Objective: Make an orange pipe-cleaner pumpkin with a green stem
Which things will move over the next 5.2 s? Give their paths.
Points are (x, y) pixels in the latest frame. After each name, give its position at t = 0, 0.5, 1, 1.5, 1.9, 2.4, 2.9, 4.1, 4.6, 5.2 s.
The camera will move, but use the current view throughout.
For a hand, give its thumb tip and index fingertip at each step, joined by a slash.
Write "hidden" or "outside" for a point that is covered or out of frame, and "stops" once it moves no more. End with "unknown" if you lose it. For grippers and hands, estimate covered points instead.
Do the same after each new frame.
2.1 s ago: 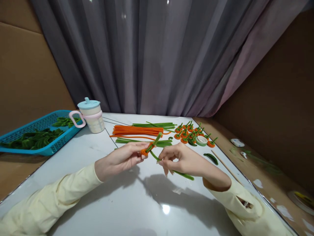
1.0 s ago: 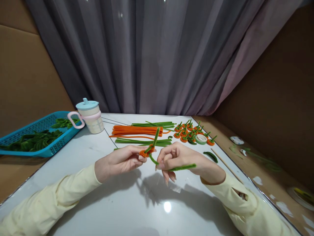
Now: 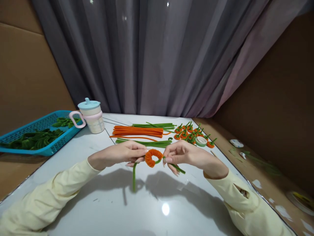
orange pipe-cleaner pumpkin with green stem: (153, 157) (153, 155) (153, 160) (147, 158) (150, 159) (152, 164) (152, 171) (151, 168) (154, 173) (151, 177)
left hand: (152, 152)/(141, 163) (146, 147)/(134, 157) (153, 154)/(156, 156) (147, 159)/(151, 149) (149, 161)/(153, 151) (151, 170)/(153, 162) (147, 174)/(150, 169) (144, 167)/(148, 168) (148, 172)/(148, 170) (147, 167)/(150, 166)
right hand: (164, 161)/(166, 166) (174, 162)/(178, 166) (168, 163)/(172, 167) (160, 164)/(157, 159) (152, 159)/(151, 156) (153, 164)/(155, 161) (152, 173)/(152, 172) (151, 177)/(151, 163) (148, 179)/(148, 170) (152, 179)/(147, 175)

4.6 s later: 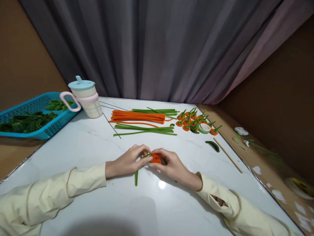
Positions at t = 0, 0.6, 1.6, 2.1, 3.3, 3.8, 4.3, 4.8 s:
orange pipe-cleaner pumpkin with green stem: (156, 159) (152, 162) (153, 165) (153, 172) (153, 165) (152, 162) (153, 161) (155, 159)
left hand: (150, 157)/(150, 155) (149, 153)/(151, 151) (150, 159)/(148, 162) (143, 168)/(140, 176) (155, 163)/(148, 169) (155, 160)/(151, 162) (157, 159)/(151, 161) (154, 154)/(151, 162)
right hand: (150, 164)/(149, 155) (154, 164)/(149, 160) (155, 166)/(152, 162) (155, 174)/(158, 174) (154, 165)/(153, 163) (154, 160)/(154, 161) (156, 160)/(156, 160) (157, 160)/(155, 156)

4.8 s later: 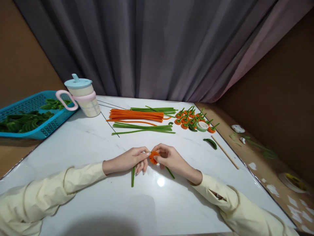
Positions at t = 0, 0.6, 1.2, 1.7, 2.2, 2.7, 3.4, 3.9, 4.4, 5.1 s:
orange pipe-cleaner pumpkin with green stem: (154, 157) (153, 159) (156, 162) (153, 157) (151, 161) (149, 158) (149, 160) (148, 160) (148, 159) (149, 162)
left hand: (152, 153)/(149, 160) (143, 157)/(140, 163) (138, 159)/(140, 163) (151, 156)/(146, 162) (148, 163)/(144, 165) (152, 156)/(151, 160) (152, 158)/(148, 165) (152, 158)/(150, 163) (152, 157)/(150, 163) (150, 160)/(149, 165)
right hand: (155, 158)/(153, 155) (155, 160)/(152, 159) (158, 165)/(155, 163) (155, 157)/(155, 154) (155, 165)/(155, 157) (157, 154)/(159, 160) (160, 156)/(160, 160) (158, 158)/(159, 165) (161, 158)/(161, 165) (155, 148)/(153, 151)

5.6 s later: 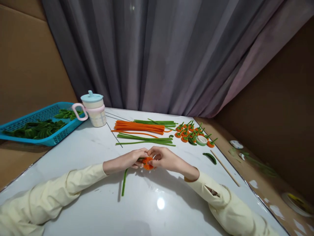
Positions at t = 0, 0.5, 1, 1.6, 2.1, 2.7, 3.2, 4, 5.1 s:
orange pipe-cleaner pumpkin with green stem: (148, 163) (153, 155) (156, 152) (152, 157) (152, 157) (152, 161) (148, 164) (149, 162) (152, 151)
left hand: (151, 157)/(150, 159) (148, 148)/(151, 146) (149, 148)/(150, 154) (151, 154)/(153, 153) (153, 160)/(151, 165) (153, 164)/(157, 157) (145, 166)/(151, 170) (150, 161)/(150, 159) (153, 149)/(153, 151)
right hand: (151, 163)/(148, 158) (152, 154)/(150, 153) (156, 151)/(153, 151) (159, 156)/(161, 160) (161, 158)/(164, 163) (163, 161)/(166, 166) (160, 163)/(161, 169) (154, 161)/(155, 167) (164, 161)/(153, 163)

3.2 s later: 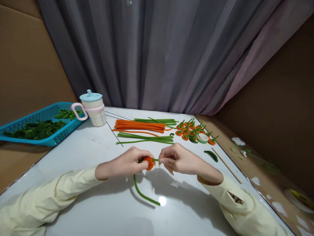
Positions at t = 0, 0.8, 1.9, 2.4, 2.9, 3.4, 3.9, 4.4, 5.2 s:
orange pipe-cleaner pumpkin with green stem: (149, 163) (150, 161) (153, 150) (150, 148) (149, 146) (149, 147) (151, 151) (148, 152) (154, 152)
left hand: (146, 165)/(152, 169) (151, 160)/(151, 158) (153, 148)/(154, 150) (155, 148)/(152, 149) (153, 147)/(146, 149) (153, 147)/(148, 147) (156, 153)/(150, 151) (152, 146)/(149, 142) (151, 155)/(151, 146)
right hand: (161, 162)/(162, 168) (155, 160)/(156, 166) (165, 160)/(154, 162) (162, 157)/(154, 160) (161, 156)/(152, 153) (160, 154)/(153, 153) (160, 157)/(150, 158) (157, 152)/(152, 140) (155, 157)/(152, 150)

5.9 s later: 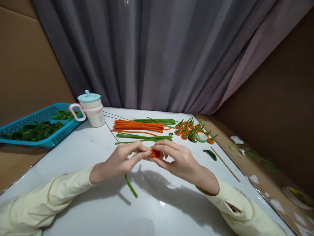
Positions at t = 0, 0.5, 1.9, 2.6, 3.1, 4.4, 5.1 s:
orange pipe-cleaner pumpkin with green stem: (156, 154) (156, 152) (150, 146) (150, 159) (153, 169) (152, 165) (153, 165)
left hand: (150, 154)/(150, 155) (149, 154)/(150, 160) (152, 149)/(154, 141) (153, 162)/(155, 158) (154, 172)/(155, 173) (153, 164)/(147, 164) (155, 165)/(155, 161)
right hand: (154, 157)/(151, 152) (157, 155)/(155, 152) (156, 152)/(155, 151) (163, 162)/(155, 166) (162, 173)/(155, 177) (156, 168)/(155, 168) (156, 167)/(155, 168)

